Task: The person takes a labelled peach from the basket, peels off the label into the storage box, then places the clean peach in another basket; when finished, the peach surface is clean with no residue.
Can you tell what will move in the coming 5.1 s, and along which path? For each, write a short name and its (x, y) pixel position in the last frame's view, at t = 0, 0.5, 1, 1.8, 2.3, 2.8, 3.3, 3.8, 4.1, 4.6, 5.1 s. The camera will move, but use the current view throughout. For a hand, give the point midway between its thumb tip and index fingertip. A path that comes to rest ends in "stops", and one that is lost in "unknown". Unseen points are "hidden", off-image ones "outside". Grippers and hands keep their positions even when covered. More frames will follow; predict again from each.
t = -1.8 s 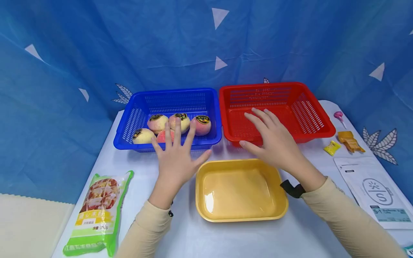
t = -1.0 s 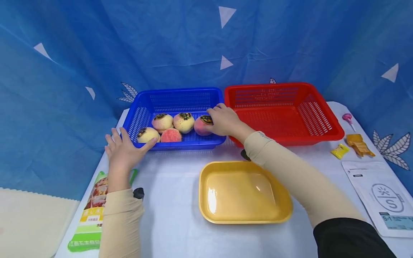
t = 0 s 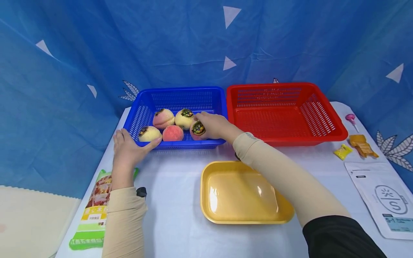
pink and yellow peach: (199, 130) (195, 131) (195, 124) (221, 122) (234, 130) (240, 134) (248, 136) (259, 140) (264, 142) (276, 141) (285, 145)
round black and gold label: (199, 128) (192, 129) (191, 121) (219, 121) (232, 130) (236, 135) (245, 138) (254, 142) (258, 144) (260, 168) (255, 193)
right hand: (193, 129) (188, 129) (190, 123) (216, 122) (229, 131) (234, 134) (240, 138) (250, 141) (255, 143) (271, 143) (280, 145)

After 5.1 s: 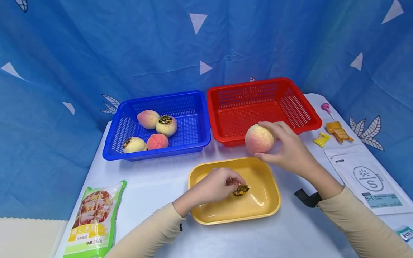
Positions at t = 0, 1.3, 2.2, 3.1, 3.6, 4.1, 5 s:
pink and yellow peach: (260, 140) (277, 113) (274, 112) (272, 101) stops
left hand: (241, 188) (219, 135) (219, 134) (152, 136) (123, 143) unknown
right hand: (259, 141) (276, 110) (275, 108) (215, 111) (176, 127) (156, 139) (161, 139)

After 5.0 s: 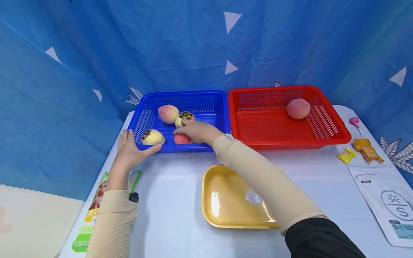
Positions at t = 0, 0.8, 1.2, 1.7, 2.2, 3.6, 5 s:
pink and yellow peach: (183, 137) (208, 122) (222, 121) (230, 134) (233, 139) (255, 135) (296, 125)
round black and gold label: hidden (198, 127) (211, 122) (223, 131) (225, 137) (236, 177) (236, 197)
right hand: (179, 136) (205, 122) (218, 120) (229, 133) (231, 140) (253, 136) (296, 125)

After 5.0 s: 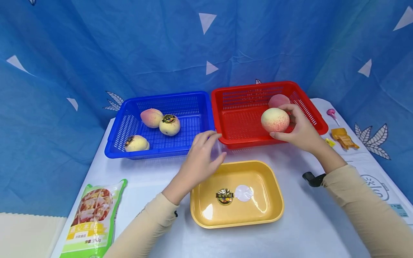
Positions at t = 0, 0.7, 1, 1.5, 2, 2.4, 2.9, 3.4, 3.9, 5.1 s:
pink and yellow peach: (275, 121) (283, 120) (282, 124) (289, 127) stops
left hand: (224, 145) (225, 135) (225, 136) (220, 136) (171, 134) (133, 137) (125, 141) (125, 141) unknown
right hand: (276, 121) (283, 119) (282, 123) (278, 114) (232, 111) (191, 118) (171, 122) (170, 122) (169, 124) (163, 126)

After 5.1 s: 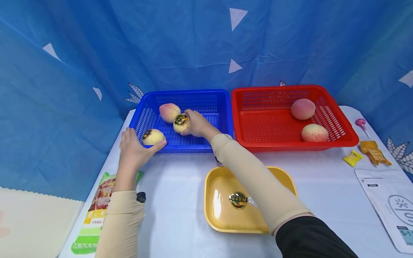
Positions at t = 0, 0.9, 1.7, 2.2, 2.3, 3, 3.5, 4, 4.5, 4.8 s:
pink and yellow peach: (182, 123) (191, 123) (213, 132) (219, 135) (220, 135) (225, 135) (246, 128) (265, 125) (274, 125) (283, 122)
round black and gold label: (181, 120) (186, 121) (207, 131) (213, 136) (214, 137) (218, 141) (236, 176) (240, 199) (239, 200) (235, 199)
right hand: (181, 123) (188, 122) (209, 131) (215, 135) (216, 136) (223, 135) (243, 128) (265, 124) (274, 124) (285, 121)

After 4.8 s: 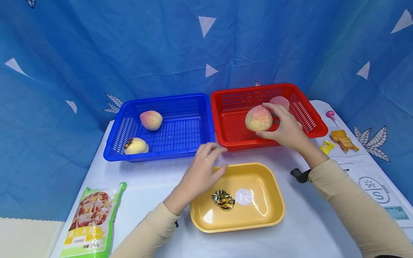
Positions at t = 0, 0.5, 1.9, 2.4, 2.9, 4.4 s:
pink and yellow peach: (259, 120) (269, 117) stops
left hand: (227, 159) (225, 139) (138, 138) (123, 145) (123, 145) unknown
right hand: (260, 119) (270, 115) (194, 119) (155, 134) (141, 141) (134, 143)

